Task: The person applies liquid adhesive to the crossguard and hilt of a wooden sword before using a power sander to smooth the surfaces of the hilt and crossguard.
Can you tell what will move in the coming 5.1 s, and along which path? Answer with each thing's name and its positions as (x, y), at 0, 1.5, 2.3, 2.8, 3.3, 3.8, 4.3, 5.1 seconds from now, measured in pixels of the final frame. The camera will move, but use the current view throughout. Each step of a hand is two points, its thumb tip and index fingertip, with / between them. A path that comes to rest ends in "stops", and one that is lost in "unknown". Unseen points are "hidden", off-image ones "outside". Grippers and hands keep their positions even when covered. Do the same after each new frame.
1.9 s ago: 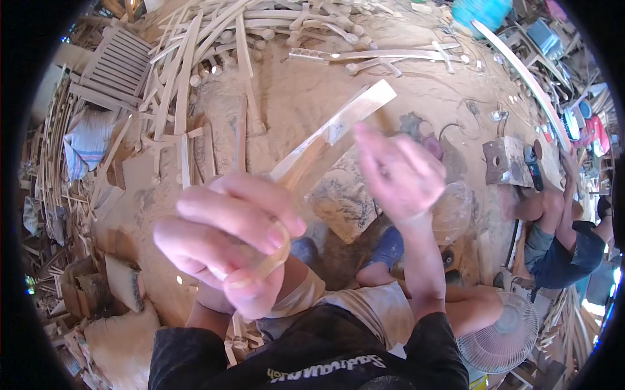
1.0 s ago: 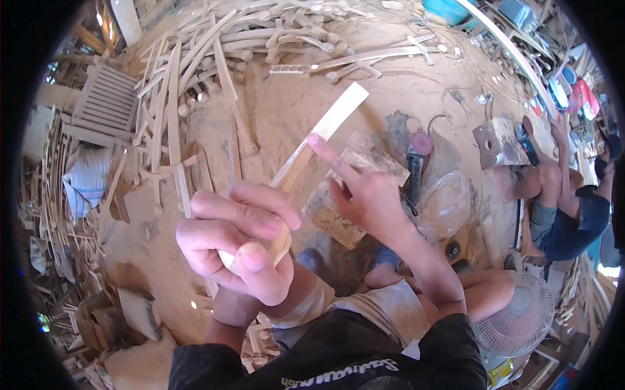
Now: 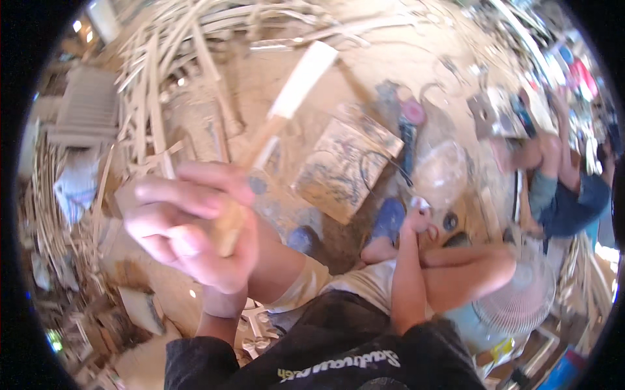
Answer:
wooden sword with crossguard: (276, 119) (195, 147) (215, 127) (218, 115) (195, 122) (140, 121) (153, 121) (154, 132)
small white glue bottle: (421, 205) (305, 139) (320, 145) (334, 159) (319, 168) stops
left hand: (177, 237)/(178, 214) (191, 290)/(188, 255) (186, 279)/(179, 255) (125, 243)/(133, 217) (99, 233)/(111, 221) (90, 204)/(106, 198) (107, 201)/(118, 187) (115, 198)/(130, 185)
right hand: (420, 198)/(419, 206) (306, 139)/(324, 132) (315, 147)/(329, 139) (336, 167)/(340, 153) (326, 124)/(324, 117) (287, 142)/(290, 143) (236, 103)/(215, 85) (278, 149)/(267, 115)

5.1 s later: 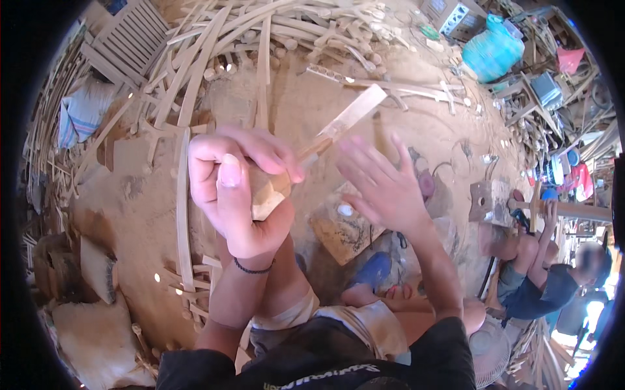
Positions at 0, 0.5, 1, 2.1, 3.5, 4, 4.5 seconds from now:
wooden sword with crossguard: (329, 136) (306, 94) (297, 96) (362, 130) (347, 146) stops
small white glue bottle: (346, 210) (346, 210) (346, 210) (346, 210) (385, 198) (383, 183) (388, 181)
left hand: (225, 170)/(244, 164) (223, 107)/(193, 83) (270, 134)/(240, 112) (344, 195)/(329, 176) (335, 243)/(279, 190) (353, 244)/(288, 188) (352, 241)/(289, 188)
right hand: (345, 186)/(351, 154) (338, 174)/(339, 169) (327, 168)/(326, 167) (359, 171)/(375, 119) (367, 201)/(381, 193) (368, 180)/(380, 174) (371, 178)/(382, 175)

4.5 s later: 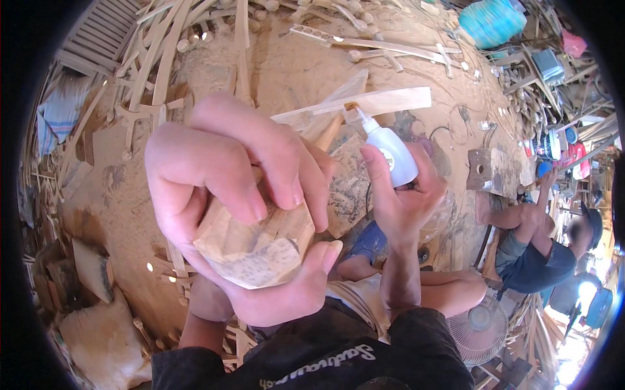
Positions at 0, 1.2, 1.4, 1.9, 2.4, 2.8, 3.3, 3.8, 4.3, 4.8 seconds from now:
wooden sword with crossguard: (344, 108) (369, 91) (347, 83) (274, 71) (234, 45) (242, 64) (297, 88) (290, 92) (289, 103) (316, 100)
small white glue bottle: (390, 153) (396, 161) (345, 180) (330, 193) stops
left hand: (350, 255)/(241, 198) (338, 272)/(223, 200) (175, 246)/(171, 162) (100, 141)/(129, 151) (101, 115)/(131, 134) (116, 130)/(139, 129) (136, 149)/(161, 117) (137, 152)/(161, 123) (158, 144)/(203, 148) (192, 158)/(246, 168)
right hand: (368, 149)/(381, 144) (381, 163)/(386, 158) (342, 188)/(346, 176) (356, 169)/(353, 162) (315, 145)/(316, 141) (388, 104)/(390, 98) (333, 121)/(351, 80) (310, 140)/(333, 87) (327, 161)/(336, 93) (341, 173)/(347, 119)

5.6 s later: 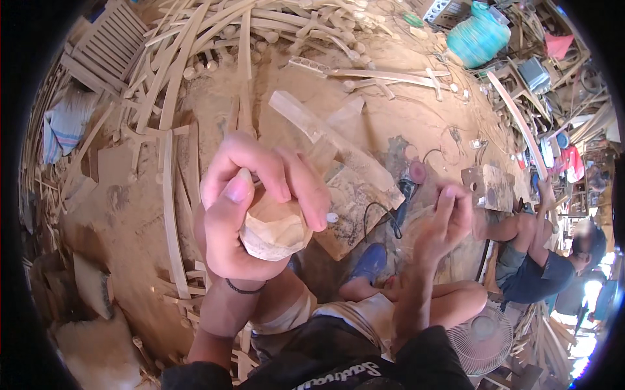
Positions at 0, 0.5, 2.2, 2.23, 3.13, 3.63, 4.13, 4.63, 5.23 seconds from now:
wooden sword with crossguard: (334, 143) (367, 157) (357, 158) (354, 150) (289, 107) (339, 138) (343, 234) (376, 284) (369, 290)
small white glue bottle: (332, 217) (333, 216) (379, 212) (374, 215) (347, 213) stops
left hand: (233, 185)/(275, 195) (274, 204)/(306, 210) (216, 191)/(265, 175) (201, 192)/(248, 164) (150, 125)/(165, 109) (264, 187)/(238, 168) (280, 312)/(273, 289) (330, 290)/(326, 275) (332, 295)/(331, 278)
right hand: (447, 189)/(438, 185) (326, 223)/(334, 210) (368, 212)/(382, 203) (363, 215)/(376, 206) (344, 214)/(352, 206) (370, 176)/(356, 174) (412, 159)/(385, 145) (509, 280)/(462, 201) (480, 303)/(460, 227)

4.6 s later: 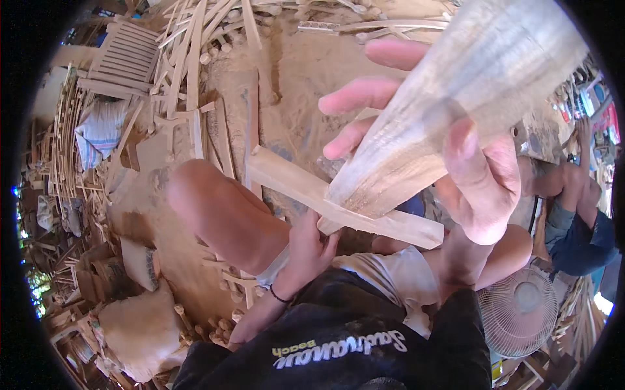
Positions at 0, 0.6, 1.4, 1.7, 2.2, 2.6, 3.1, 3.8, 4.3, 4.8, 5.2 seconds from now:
wooden sword with crossguard: (356, 200) (349, 208) (352, 210) (349, 209) (349, 202) (338, 170) (273, 42) (237, 63) (213, 59) (227, 52) (237, 47)
left hand: (337, 228)/(331, 211) (339, 234)/(337, 215) (336, 264)/(344, 248) (335, 266)/(347, 252) (331, 274)/(343, 257) (339, 239)/(343, 237) (302, 80)/(314, 116) (259, 60)/(255, 64) (230, 49)/(228, 56) (252, 52)/(248, 56) (265, 54)/(260, 56)
right hand: (479, 105)/(376, 39) (428, 156)/(369, 58) (371, 163)/(357, 72) (341, 142)/(342, 79) (351, 85)/(345, 42) (379, 39)/(374, 26) (307, 218)/(322, 164) (304, 151)/(309, 141) (305, 115)/(308, 113) (270, 94)/(261, 83) (263, 123)/(275, 77)

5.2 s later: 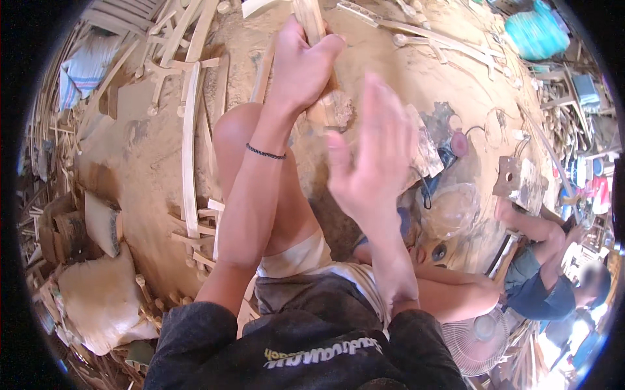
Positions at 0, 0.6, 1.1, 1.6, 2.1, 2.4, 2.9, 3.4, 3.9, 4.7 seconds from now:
wooden sword with crossguard: (306, 12) outside (310, 3) (328, 34) (347, 49) (347, 50) (343, 51) (350, 54) (359, 108) (334, 77)
small white glue bottle: (379, 171) (379, 171) (379, 171) (408, 188) (409, 179) (410, 184) (408, 193) (410, 171) (408, 189) (395, 164)
left hand: (340, 37)/(332, 37) (360, 44)/(349, 39) (359, 40)/(338, 38) (367, 49)/(361, 49) (369, 56)/(367, 54) (367, 57)/(365, 53) (369, 55)/(363, 53) (378, 57)/(373, 58) (367, 52)/(365, 50) (339, 34)/(335, 38)
right hand: (323, 134)/(362, 83) (302, 163)/(369, 106) (378, 188)/(396, 176) (397, 191)/(409, 181) (393, 176)/(409, 177) (399, 179)/(409, 174) (396, 188)/(408, 187) (395, 167)/(408, 165) (395, 184)/(406, 182) (392, 170)/(401, 163)

